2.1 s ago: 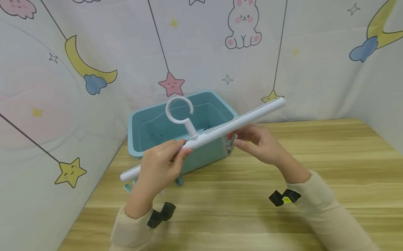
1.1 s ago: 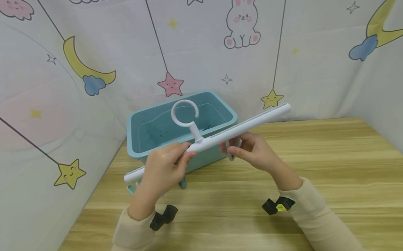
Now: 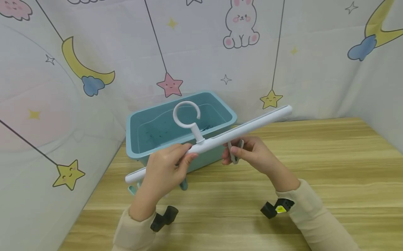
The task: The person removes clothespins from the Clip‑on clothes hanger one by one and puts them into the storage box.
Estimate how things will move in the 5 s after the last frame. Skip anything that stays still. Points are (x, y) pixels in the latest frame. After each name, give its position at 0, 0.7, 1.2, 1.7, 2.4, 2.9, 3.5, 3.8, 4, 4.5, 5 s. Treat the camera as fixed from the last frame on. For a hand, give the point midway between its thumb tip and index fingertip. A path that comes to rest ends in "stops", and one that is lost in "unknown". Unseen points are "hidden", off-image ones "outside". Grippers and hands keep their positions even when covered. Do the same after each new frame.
white clip-on clothes hanger: (203, 146) (204, 146) (204, 146) (205, 146) (206, 144) (197, 139) (191, 136) stops
grey clothespin: (235, 154) (238, 151) (240, 149) (243, 145) (243, 144) (242, 139) (235, 121) (232, 117) (227, 115) (217, 111) (212, 113)
left hand: (192, 152) (193, 153) (193, 153) (194, 152) (194, 152) (186, 147) (180, 145) stops
right hand: (224, 149) (225, 147) (225, 145) (227, 145) (229, 139) (227, 136) (223, 123) (220, 118) (216, 115) (208, 115) (203, 116)

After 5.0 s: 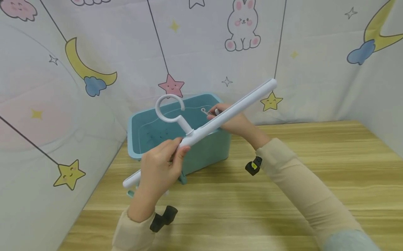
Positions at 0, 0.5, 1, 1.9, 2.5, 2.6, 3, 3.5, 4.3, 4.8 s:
white clip-on clothes hanger: (194, 136) (194, 137) (194, 137) (195, 138) (197, 139) (198, 139) (202, 141) (210, 148) (225, 160) (230, 165)
grey clothespin: (213, 114) (208, 123) hidden hidden hidden hidden hidden hidden hidden hidden
light teal clothespin: (131, 194) (131, 194) (131, 194) (131, 194) (133, 194) (133, 194) (136, 193) (141, 192) (152, 194) (156, 195)
right hand: (205, 117) (203, 124) (202, 128) (212, 127) (227, 151) (229, 152) (234, 155) (241, 152) (239, 153) (231, 161)

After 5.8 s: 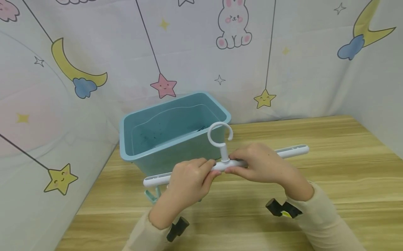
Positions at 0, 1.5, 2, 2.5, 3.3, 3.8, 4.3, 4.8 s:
white clip-on clothes hanger: (226, 165) (268, 140) (274, 137) (271, 140) (267, 141) (266, 141) stops
light teal clothespin: (153, 197) (188, 160) (192, 155) (191, 158) (185, 161) (183, 161) (181, 159) (178, 155)
left hand: (214, 167) (174, 136) (190, 145) (194, 152) (189, 152) stops
right hand: (225, 170) (267, 147) (272, 145) (271, 147) (265, 147) (261, 148) stops

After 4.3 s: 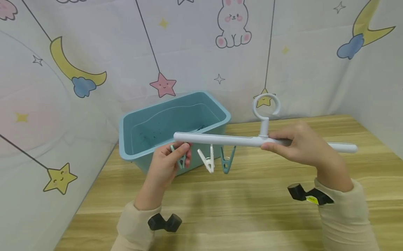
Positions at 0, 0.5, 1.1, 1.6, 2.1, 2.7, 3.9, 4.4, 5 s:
white clip-on clothes hanger: (263, 141) (263, 141) (262, 141) (268, 135) (277, 131) stops
light teal clothespin: (180, 158) (177, 154) (178, 153) (174, 148) (159, 132) (158, 128) (168, 141) hidden hidden
white clothespin: (208, 161) (208, 160) (209, 160) (212, 150) (219, 145) stops
left hand: (187, 147) (187, 150) (182, 147) (181, 144) (167, 128) (165, 123) (171, 132) stops
right hand: (259, 149) (259, 149) (257, 149) (264, 143) (272, 139) stops

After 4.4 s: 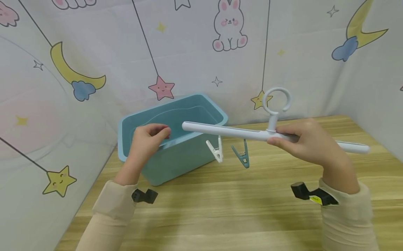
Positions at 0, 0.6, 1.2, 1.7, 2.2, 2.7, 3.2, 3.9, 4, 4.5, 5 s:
white clip-on clothes hanger: (270, 135) (271, 134) (271, 134) (270, 136) (267, 137) (263, 138) (260, 140) stops
white clothespin: (217, 151) (217, 149) (216, 149) (215, 151) (212, 153) (210, 155) (209, 158) (206, 158) (206, 158) (203, 158) (200, 156)
left hand: (168, 129) (167, 132) (187, 142) (200, 144) (210, 147) (213, 148) (213, 149) (210, 148) (209, 148) stops
right hand: (268, 143) (268, 142) (268, 142) (267, 143) (265, 144) (260, 145) (257, 147) stops

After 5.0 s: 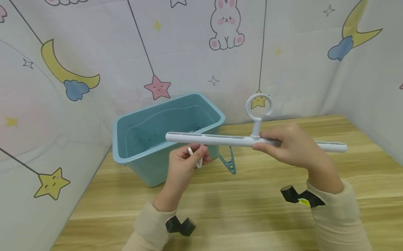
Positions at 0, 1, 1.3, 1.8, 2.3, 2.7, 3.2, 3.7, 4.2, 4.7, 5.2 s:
white clip-on clothes hanger: (255, 141) (251, 142) (252, 141) (256, 137) (264, 132) stops
white clothespin: (197, 157) (194, 153) (193, 153) (186, 149) (170, 140) (158, 134) (155, 124) (156, 123) (160, 130) (166, 132) hidden
left hand: (203, 148) (197, 146) (198, 146) (192, 143) (175, 135) (166, 129) (162, 121) (162, 119) (166, 125) (169, 129) (170, 129)
right hand: (253, 149) (249, 150) (249, 149) (252, 145) (264, 142) stops

